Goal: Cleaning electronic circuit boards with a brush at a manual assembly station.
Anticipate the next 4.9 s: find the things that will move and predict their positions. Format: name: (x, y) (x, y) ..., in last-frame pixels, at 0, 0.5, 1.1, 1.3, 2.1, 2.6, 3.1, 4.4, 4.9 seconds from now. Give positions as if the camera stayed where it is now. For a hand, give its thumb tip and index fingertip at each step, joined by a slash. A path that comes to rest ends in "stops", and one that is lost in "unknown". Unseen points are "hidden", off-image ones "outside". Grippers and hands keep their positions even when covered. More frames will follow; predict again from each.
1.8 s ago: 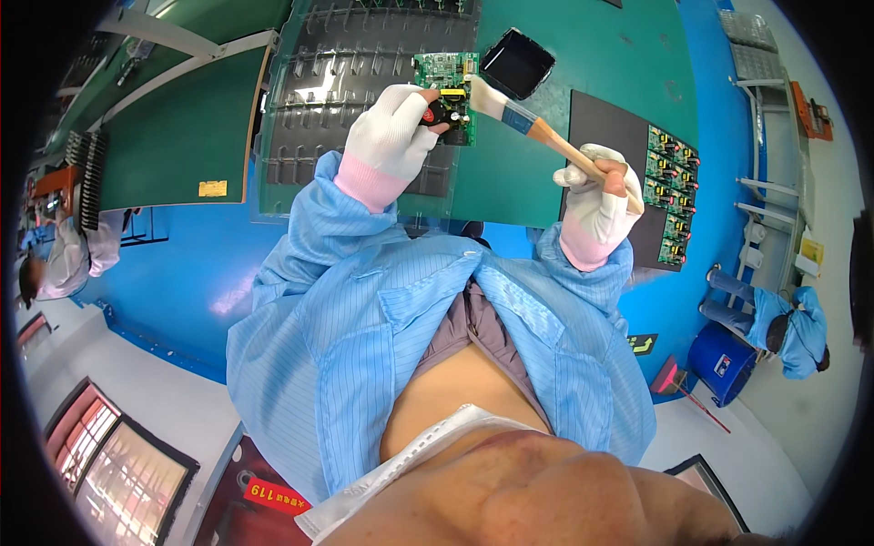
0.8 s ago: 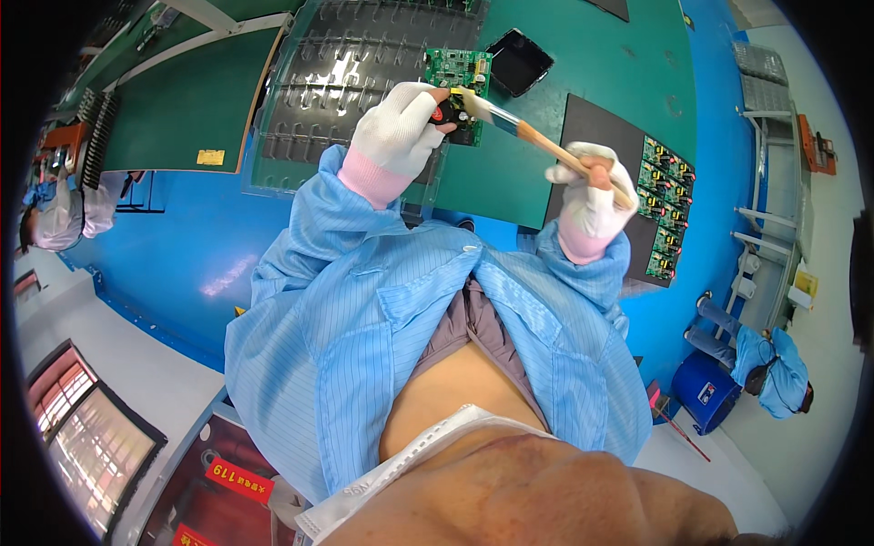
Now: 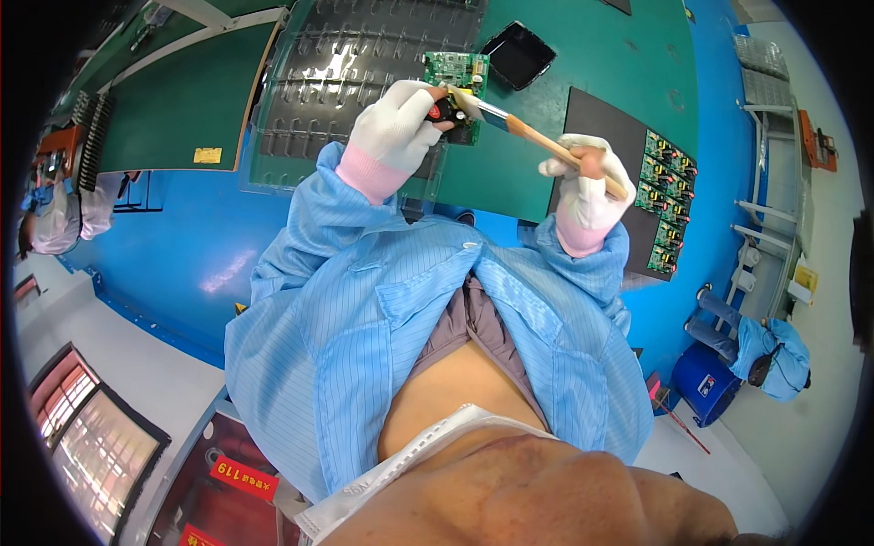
wooden-handled flat brush: (530, 134) (607, 120) (574, 113) (540, 64) (575, 91) (496, 57) (458, 93) (422, 29) (412, 32)
green circuit board: (455, 97) (434, 72) (444, 61) (450, 74) (434, 74) (441, 75) (412, 66) (363, 64) (357, 58)
left hand: (432, 126)/(444, 94) (418, 109)/(412, 76) (424, 83)/(434, 60) (432, 89)/(443, 67) (422, 99)/(430, 75) (426, 101)/(431, 72) (402, 95)/(408, 65) (334, 65)/(340, 54) (330, 61)/(337, 47)
right hand: (590, 162)/(576, 151) (674, 178)/(653, 160) (624, 120)/(600, 103) (618, 83)/(592, 63) (627, 99)/(621, 74) (570, 83)/(562, 62) (530, 111)/(521, 92) (449, 19)/(451, 7) (449, 32)/(449, 23)

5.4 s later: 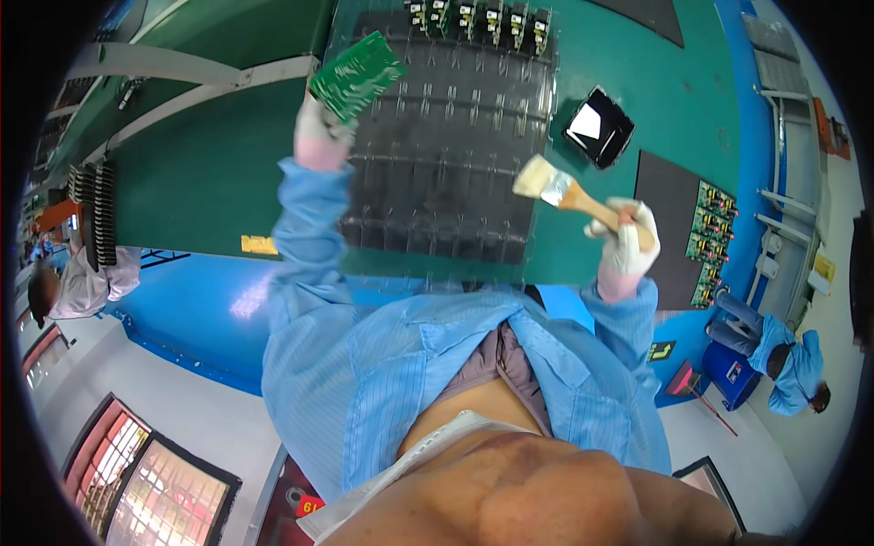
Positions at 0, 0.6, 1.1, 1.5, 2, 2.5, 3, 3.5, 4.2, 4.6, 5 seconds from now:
wooden-handled flat brush: (580, 201) (620, 230) (630, 246) (655, 271) (711, 355) (707, 356) (714, 302) (638, 134) (625, 128) (618, 129) (624, 121)
green circuit board: (355, 78) (367, 23) (365, 21) (391, 13) (391, 13) (391, 13) (391, 13) (391, 13) (391, 13) (391, 13) hidden
green circuit board: (698, 247) (698, 247) (698, 247) (698, 247) (700, 242) (673, 263) (647, 253) (569, 259) (538, 240) (543, 239) (535, 242)
left hand: (334, 101)/(335, 88) outside/(353, 12) (348, 11)/(338, 16) outside (693, 238)/(689, 217) (662, 253)/(665, 245) (627, 257)/(633, 248) (546, 268)/(552, 252) (515, 256)/(519, 236) (519, 257)/(523, 235) (512, 259)/(515, 238)
right hand: (621, 214)/(613, 203) (657, 253)/(653, 246) (662, 265)/(656, 256) (677, 291)/(673, 281) (716, 378)/(718, 370) (711, 377)/(714, 371) (722, 320)/(723, 314) (657, 132)/(656, 128) (647, 131)/(646, 127) (650, 123)/(646, 122) (651, 107)/(647, 108)

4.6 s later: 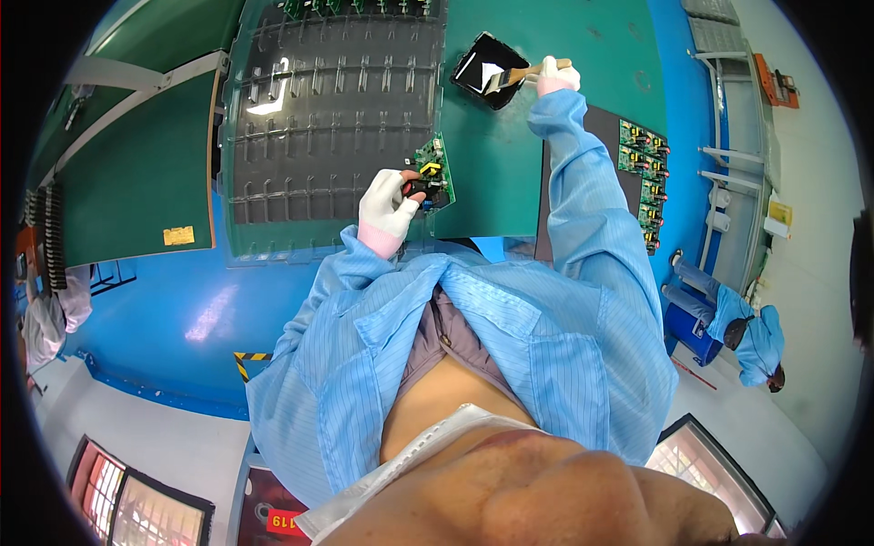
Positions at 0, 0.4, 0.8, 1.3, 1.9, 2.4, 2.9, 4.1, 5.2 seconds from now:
wooden-handled flat brush: (519, 74) (525, 66) (519, 59) (500, 67) (519, 64) (527, 155) (553, 193) (570, 197) (559, 201)
green circuit board: (432, 173) (423, 175) (411, 179) (394, 179) (386, 171) (401, 136) (472, 166) (486, 178) (487, 183)
left hand: (416, 202)/(416, 178) (407, 204)/(407, 181) (402, 209)/(398, 185) (385, 212)/(381, 186) (376, 203)/(374, 178) (381, 166)/(393, 130) (433, 182)/(452, 145) (446, 194)/(455, 165) (445, 195)/(456, 167)
right hand: (551, 62)/(549, 63) (551, 47)/(548, 50) (535, 23)/(535, 25) (502, 54)/(499, 57) (532, 45)/(533, 47) (598, 204)/(589, 178) (599, 233)/(599, 215) (611, 229)/(614, 214) (601, 228)/(604, 215)

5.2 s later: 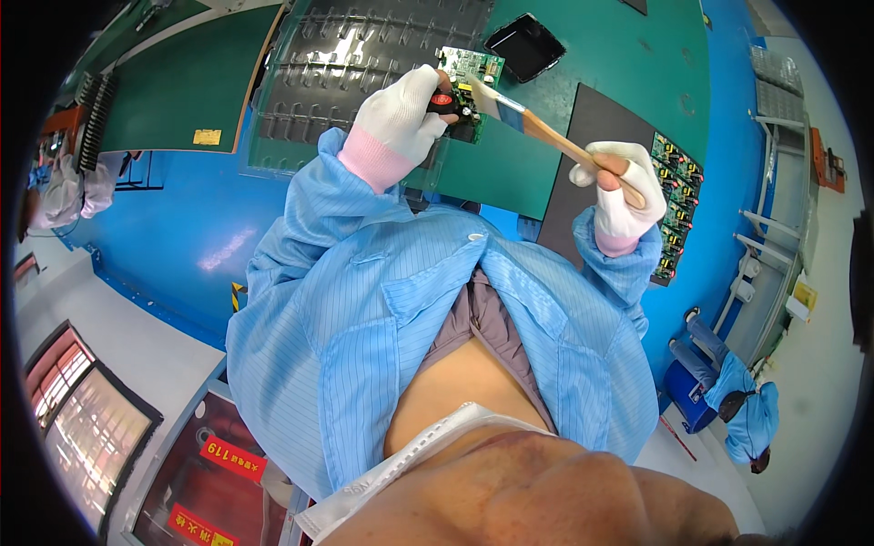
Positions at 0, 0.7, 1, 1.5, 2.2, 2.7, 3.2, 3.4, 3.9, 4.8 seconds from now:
wooden-handled flat brush: (545, 132) (631, 127) (547, 99) (547, 65) (549, 56) (520, 69) (478, 91) (516, 105) (441, 22) (380, 72)
green circuit board: (467, 94) (425, 47) (441, 48) (450, 62) (441, 66) (429, 55) (415, 52) (405, 55) (397, 64) (356, 41)
left hand: (435, 115)/(446, 85) (401, 87)/(403, 51) (425, 79)/(429, 51) (432, 90)/(436, 58) (422, 85)/(433, 58) (411, 83)/(418, 55) (397, 83)/(403, 53) (384, 83)/(393, 57) (371, 86)/(378, 61) (333, 70)/(338, 50)
right hand: (590, 170)/(594, 157) (692, 195)/(677, 168) (623, 127)/(608, 106) (634, 99)/(623, 73) (629, 75)/(623, 52) (607, 86)/(598, 61) (567, 107)/(559, 85) (586, 120)/(576, 103) (533, 36)/(518, 18) (459, 71)/(449, 57)

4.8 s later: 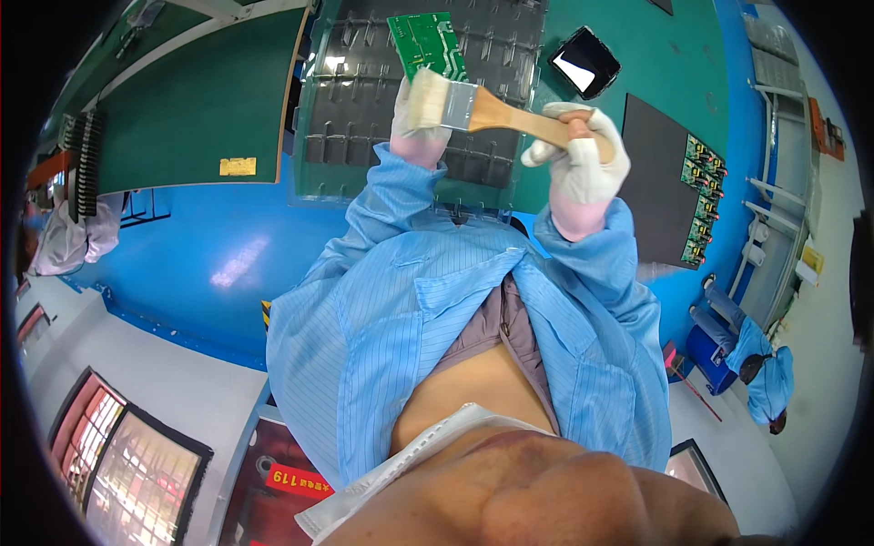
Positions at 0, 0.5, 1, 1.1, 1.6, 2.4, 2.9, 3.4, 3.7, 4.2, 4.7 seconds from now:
wooden-handled flat brush: (505, 116) (599, 155) (616, 157) (620, 159) (627, 164) (676, 225) (684, 293) (693, 278) (694, 250) (641, 95) (595, 67)
green circuit board: (429, 57) outside outside outside outside outside outside outside outside outside hidden
green circuit board: (694, 173) (694, 173) (694, 173) (694, 173) (694, 173) (694, 173) (691, 172) (644, 185) (640, 185) (532, 163) (485, 145)
left hand: (422, 96)/(420, 70) (322, 12)/(329, 1) outside outside outside (596, 60)/(602, 53) (688, 176)/(686, 162) (630, 188)/(633, 183) (624, 193)/(630, 184) (508, 177)/(514, 159) (463, 160)/(466, 143)
right hand: (595, 132)/(582, 114) (650, 182)/(643, 170) (661, 184)/(655, 175) (664, 185)/(657, 177) (667, 190)/(663, 183) (700, 255)/(695, 243) (695, 321)/(693, 313) (704, 307)/(703, 298) (713, 283)/(710, 274) (662, 112)/(662, 104) (608, 62)/(610, 61)

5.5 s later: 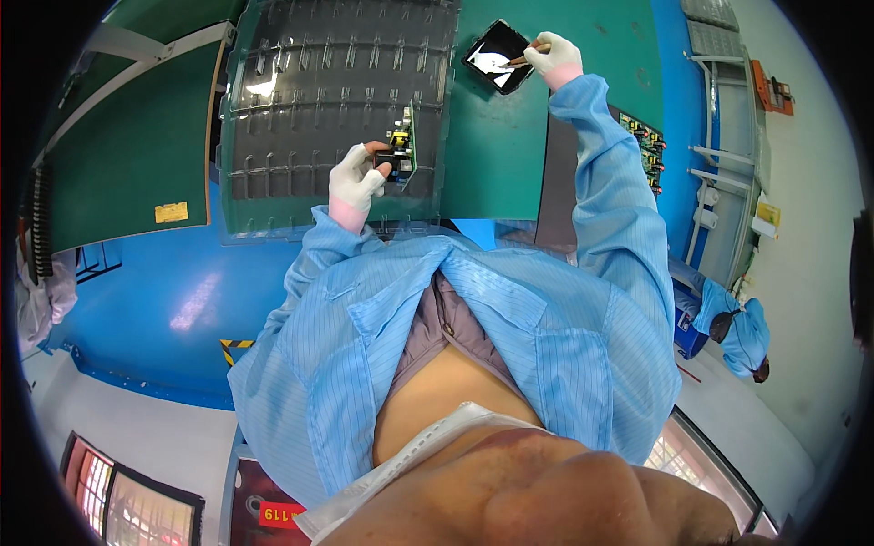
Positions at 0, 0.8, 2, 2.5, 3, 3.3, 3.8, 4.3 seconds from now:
wooden-handled flat brush: (523, 59) (518, 43) (584, 92) (573, 179) (571, 178) (584, 180) (566, 174) (577, 175)
green circuit board: (402, 145) (395, 147) (387, 115) (492, 152) (517, 162) (513, 160) (505, 155) (499, 154)
left hand: (387, 168)/(387, 148) (382, 175)/(381, 153) (373, 143)/(383, 110) (449, 170)/(470, 140) (470, 183)/(487, 152) (473, 179)/(488, 150) (468, 177)/(479, 148) (467, 175)/(476, 146)
right hand: (530, 52)/(532, 48) (531, 26)/(531, 27) (648, 140)/(644, 127) (638, 215)/(634, 200) (632, 210)/(629, 196) (642, 214)/(643, 198) (628, 198)/(622, 183) (637, 202)/(630, 187)

